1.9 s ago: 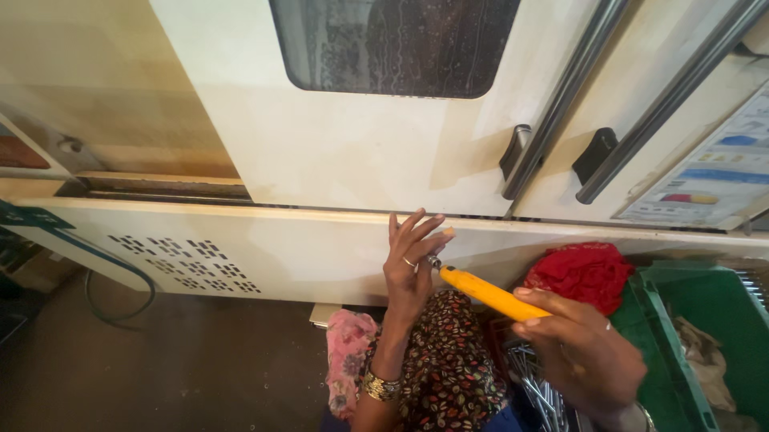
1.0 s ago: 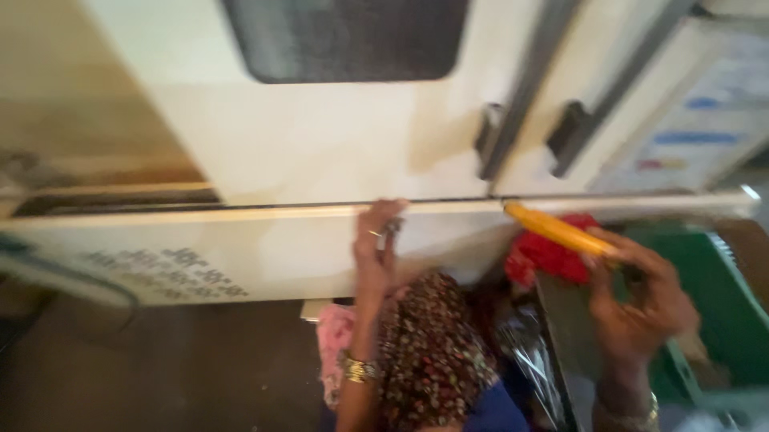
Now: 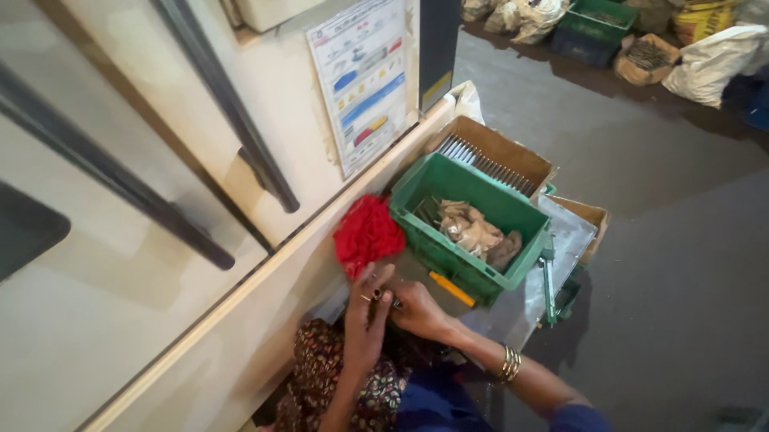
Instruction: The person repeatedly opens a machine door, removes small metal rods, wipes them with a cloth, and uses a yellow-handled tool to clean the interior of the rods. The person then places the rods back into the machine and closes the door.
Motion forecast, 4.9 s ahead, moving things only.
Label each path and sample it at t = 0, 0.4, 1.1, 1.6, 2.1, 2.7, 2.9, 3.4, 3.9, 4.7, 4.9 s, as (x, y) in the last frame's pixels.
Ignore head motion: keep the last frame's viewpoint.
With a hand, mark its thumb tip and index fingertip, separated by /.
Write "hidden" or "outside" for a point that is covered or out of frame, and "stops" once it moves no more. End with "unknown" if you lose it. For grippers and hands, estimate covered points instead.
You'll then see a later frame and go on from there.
cream sliding machine door with window: (30, 270) (30, 270) (30, 270) (30, 270) (30, 270) (30, 270) (30, 270) (30, 270) (30, 270) (30, 270) outside
dirty beige rag: (475, 233) (475, 233) (475, 233) (475, 233) (475, 233) (458, 233) (462, 233) (464, 240) (463, 230) (487, 236) (491, 236)
small hollow metal rod: (384, 299) (494, 130) (479, 153) hidden hidden hidden hidden hidden hidden hidden hidden
left hand: (387, 294)/(383, 267) (188, 233)/(90, 238) (157, 192)/(109, 193) (184, 189)/(174, 178) (173, 190)/(165, 185) (176, 190)/(167, 187) (174, 189)/(165, 187) (165, 185)/(158, 185) (164, 186)/(155, 183) (171, 190)/(162, 187) (170, 188)/(163, 184)
right hand: (382, 304)/(372, 287) (483, 141)/(494, 140) (464, 162)/(476, 160) (448, 168)/(453, 159) (447, 186)/(457, 186) (447, 235)/(452, 225) (446, 234)/(447, 227) (443, 234)/(438, 232) (456, 207)/(465, 212) (443, 221)/(446, 228) (445, 228)/(449, 229)

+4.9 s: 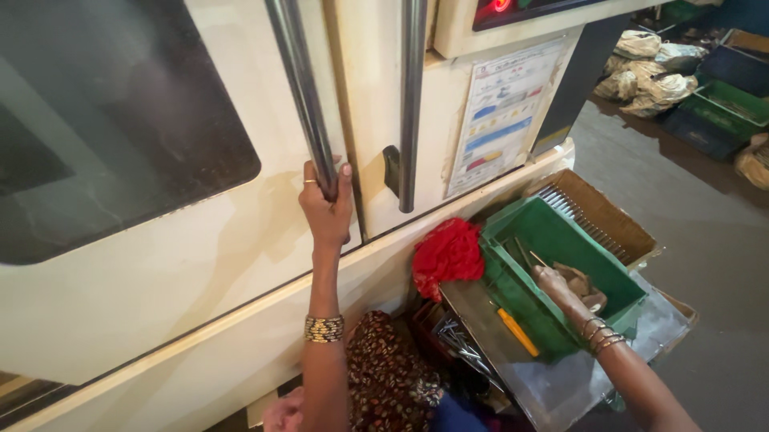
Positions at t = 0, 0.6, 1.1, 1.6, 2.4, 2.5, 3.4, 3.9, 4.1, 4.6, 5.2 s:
cream sliding machine door with window: (150, 224) (116, 237) outside outside outside outside outside outside outside outside outside
small hollow metal rod: hidden hidden hidden hidden (144, 111) (144, 111) (151, 103) (158, 101) (153, 100) stops
left hand: (345, 166)/(338, 162) (296, 171)/(267, 164) (162, 187)/(145, 184) (19, 234)/(29, 250) outside outside outside outside outside outside outside
right hand: (527, 268)/(529, 271) (536, 265)/(534, 264) (541, 238)/(548, 234) (329, 275)/(324, 260) (185, 148)/(188, 157) (173, 130)/(181, 143) (145, 100)/(154, 106) (164, 94)/(170, 99) stops

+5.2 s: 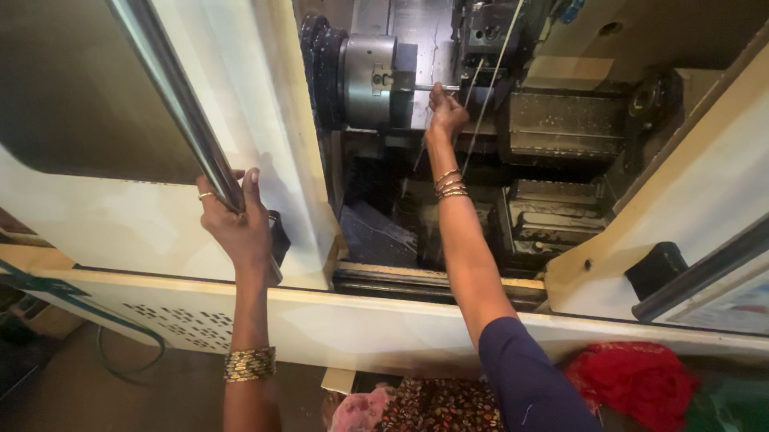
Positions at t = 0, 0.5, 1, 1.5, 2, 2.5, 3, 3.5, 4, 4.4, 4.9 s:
cream sliding machine door with window: (120, 185) (125, 175) (213, 156) (217, 166) (274, 171) (336, 175) (369, 189) (370, 182) stops
red cloth: (632, 383) (632, 383) (632, 383) (632, 383) (632, 383) (607, 379) (597, 366) (594, 363) (534, 386) (486, 397) (575, 368)
left hand: (252, 169)/(238, 179) (259, 175)/(245, 179) (227, 173)/(232, 198) (288, 179)/(274, 183) (438, 212)/(422, 215) (568, 232)/(557, 229) (615, 242)/(603, 235) (588, 249)/(556, 209) (521, 399)/(504, 358) (492, 384)/(506, 378) (472, 362)/(487, 362)
right hand: (437, 85)/(436, 89) (420, 129)/(431, 117) outside outside (649, 363)/(657, 358) (579, 361)/(601, 354) (587, 340)/(597, 361) (583, 341)/(594, 357) (574, 383)/(556, 373) (485, 423)/(514, 386) (608, 377)/(635, 370)

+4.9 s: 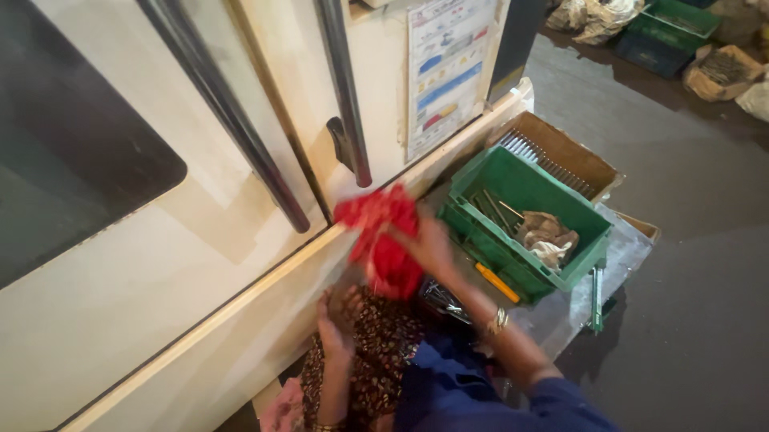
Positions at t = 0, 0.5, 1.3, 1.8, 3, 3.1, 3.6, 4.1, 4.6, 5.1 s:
red cloth: (384, 238) (419, 204) stops
dirty beige rag: (547, 238) (547, 238) (531, 230) (508, 200) (503, 210) (503, 208) (501, 212) (501, 212) (486, 202) (478, 198)
left hand: (322, 297)/(336, 285) (323, 302)/(331, 294) (317, 304)/(320, 296) (312, 310)/(313, 301) (283, 119)/(268, 105) (280, 129)/(280, 115) (279, 138)/(287, 135) stops
right hand: (385, 231)/(402, 210) (483, 197)/(502, 189) (500, 228)/(501, 229) (506, 192)/(503, 187) (480, 192)/(488, 201) (480, 193)/(488, 201) (480, 194)/(486, 201) (478, 197)/(482, 200) (469, 171)/(475, 180) (463, 192)/(461, 195)

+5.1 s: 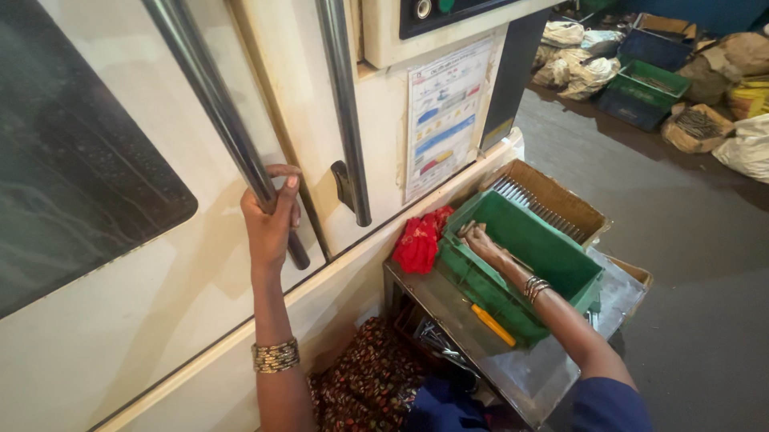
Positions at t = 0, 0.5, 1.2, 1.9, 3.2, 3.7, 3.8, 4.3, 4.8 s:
cream sliding machine door with window: (108, 264) (108, 264) (108, 264) (69, 279) (33, 291) (15, 303) (10, 308) outside outside
dirty beige rag: (473, 235) (487, 236) (488, 250) (487, 250) (487, 251) (491, 249) (490, 248) (487, 247) (498, 245)
left hand: (295, 177)/(298, 175) (297, 176)/(298, 175) (289, 174)/(291, 173) (247, 174)/(247, 189) (206, 189)/(209, 213) (182, 200)/(187, 222) (175, 205)/(180, 227) (109, 244)/(114, 268) (38, 291)/(50, 314)
right hand: (459, 229)/(458, 232) (498, 202)/(488, 204) (471, 236)/(481, 229) (473, 225)/(491, 235) (476, 252)/(495, 235) (472, 254)/(471, 244) (475, 256)/(474, 246) stops

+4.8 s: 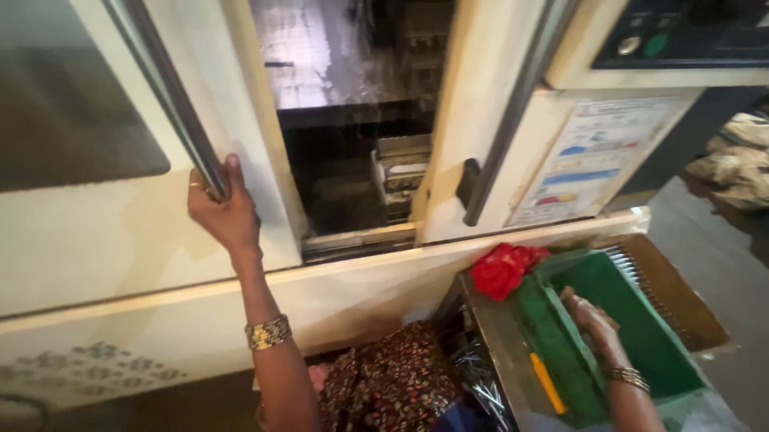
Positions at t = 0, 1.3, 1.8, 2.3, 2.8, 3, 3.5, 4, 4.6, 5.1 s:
cream sliding machine door with window: (66, 192) (70, 198) (10, 202) outside outside outside outside outside outside outside
small hollow metal rod: (278, 65) (278, 65) (278, 65) (278, 65) (284, 65) (311, 77) (300, 62) (282, 67) (295, 69) (288, 74)
small hollow metal rod: hidden (472, 234) (392, 226) (330, 128) (308, 82) (302, 78) (285, 65) stops
left hand: (233, 154)/(229, 176) (152, 172)/(155, 190) (161, 169)/(163, 188) (154, 171)/(160, 195) (150, 170)/(155, 189) (148, 170)/(154, 187) (143, 169)/(149, 185) (140, 169)/(145, 182) (131, 166)/(136, 182) (132, 168)/(139, 187)
right hand: (554, 312)/(557, 306) (483, 239)/(483, 228) (388, 226)/(394, 216) (337, 122)/(330, 127) (311, 57)/(306, 64) (330, 59)/(321, 62) (317, 48)/(298, 57) (297, 49)/(288, 66) (287, 75)/(290, 61) (287, 91)/(286, 64)

